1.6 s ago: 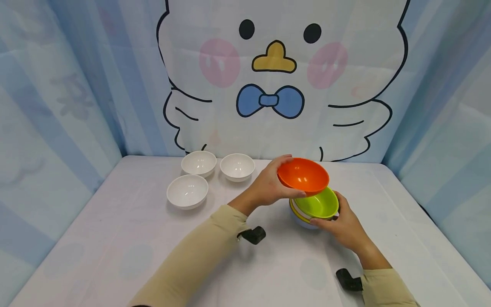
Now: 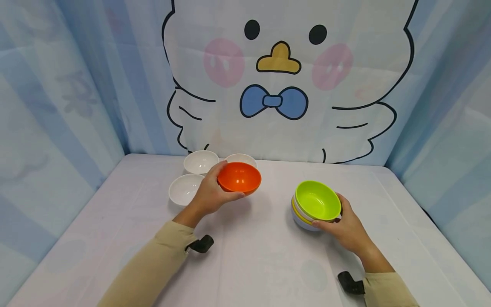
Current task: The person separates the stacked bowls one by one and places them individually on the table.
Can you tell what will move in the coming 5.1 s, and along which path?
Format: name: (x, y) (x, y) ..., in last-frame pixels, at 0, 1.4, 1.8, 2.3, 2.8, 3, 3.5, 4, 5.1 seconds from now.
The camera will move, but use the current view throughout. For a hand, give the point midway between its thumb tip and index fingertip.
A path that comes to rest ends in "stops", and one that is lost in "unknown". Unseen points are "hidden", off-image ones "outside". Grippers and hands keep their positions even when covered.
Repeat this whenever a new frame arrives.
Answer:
orange bowl: (239, 178) (235, 193) stops
white bowl: (302, 213) hidden hidden (302, 214) (302, 213) (301, 213) (301, 217) hidden (322, 221)
left hand: (238, 176) (238, 189) (236, 191) (234, 188) (253, 184) (268, 188) (300, 195) (313, 199) (315, 193)

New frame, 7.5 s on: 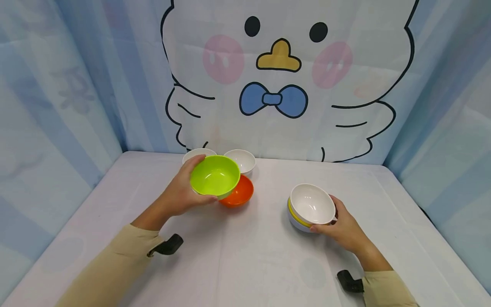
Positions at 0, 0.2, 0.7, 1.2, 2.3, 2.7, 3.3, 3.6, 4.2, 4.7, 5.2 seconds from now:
lime green bowl: (215, 177) (207, 184) (187, 203) (179, 215) (173, 231) stops
left hand: (215, 176) (206, 182) (188, 199) (181, 209) (175, 226) (176, 227) (176, 227) (177, 225) (178, 215) (218, 204) (259, 198)

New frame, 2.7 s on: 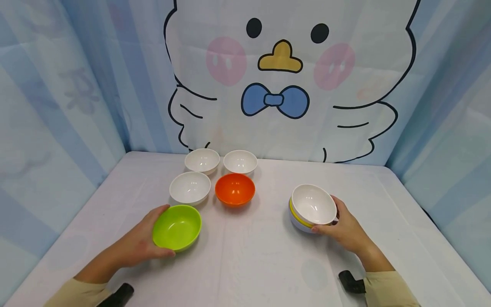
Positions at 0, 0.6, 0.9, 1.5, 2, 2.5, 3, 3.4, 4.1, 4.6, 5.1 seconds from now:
yellow bowl: (299, 218) (299, 218) (298, 218) (298, 218) (295, 219) (293, 219) (298, 224) (298, 223) (298, 223) (305, 222) (311, 221)
left hand: (178, 226) (178, 226) (179, 224) (180, 214) (219, 203) (261, 198) (294, 194) (304, 193) (310, 200) (310, 201) (308, 193)

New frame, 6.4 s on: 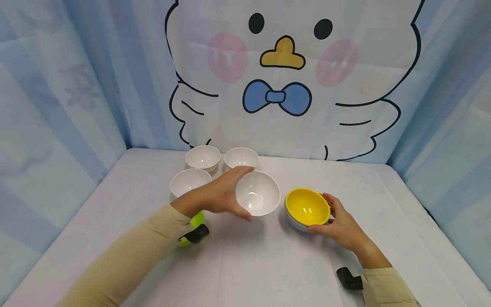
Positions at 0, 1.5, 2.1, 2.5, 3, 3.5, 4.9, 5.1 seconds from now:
white bowl: (258, 194) (229, 220) (227, 225) (226, 227) (227, 227) (225, 211) stops
left hand: (256, 191) (231, 215) (229, 220) (229, 221) (229, 222) (238, 211) (309, 202) (309, 204)

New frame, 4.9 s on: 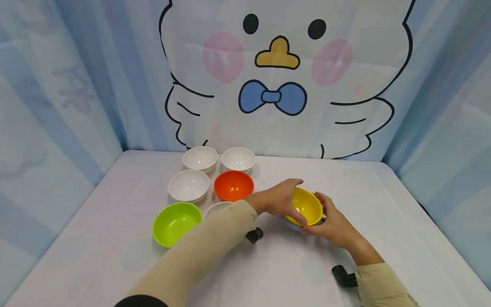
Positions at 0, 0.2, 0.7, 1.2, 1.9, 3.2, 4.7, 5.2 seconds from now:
yellow bowl: (306, 207) (307, 207) (307, 207) (308, 208) (307, 207) (301, 196) (277, 171) (274, 174)
light blue bowl: (295, 227) (294, 227) (295, 229) (295, 228) (295, 228) (303, 220) (290, 212) (285, 212)
left hand: (306, 201) (306, 203) (304, 207) (304, 206) (305, 203) (300, 193) (276, 170) (273, 172)
right hand: (308, 208) (309, 208) (309, 208) (309, 208) (308, 208) (309, 209) (299, 210) (293, 210)

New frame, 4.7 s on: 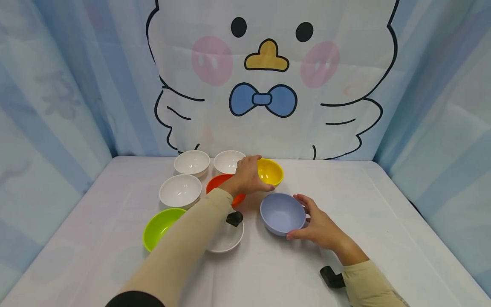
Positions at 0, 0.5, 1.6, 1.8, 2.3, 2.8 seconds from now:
left hand: (269, 172) (266, 174) (264, 176) (262, 176) (256, 174) unknown

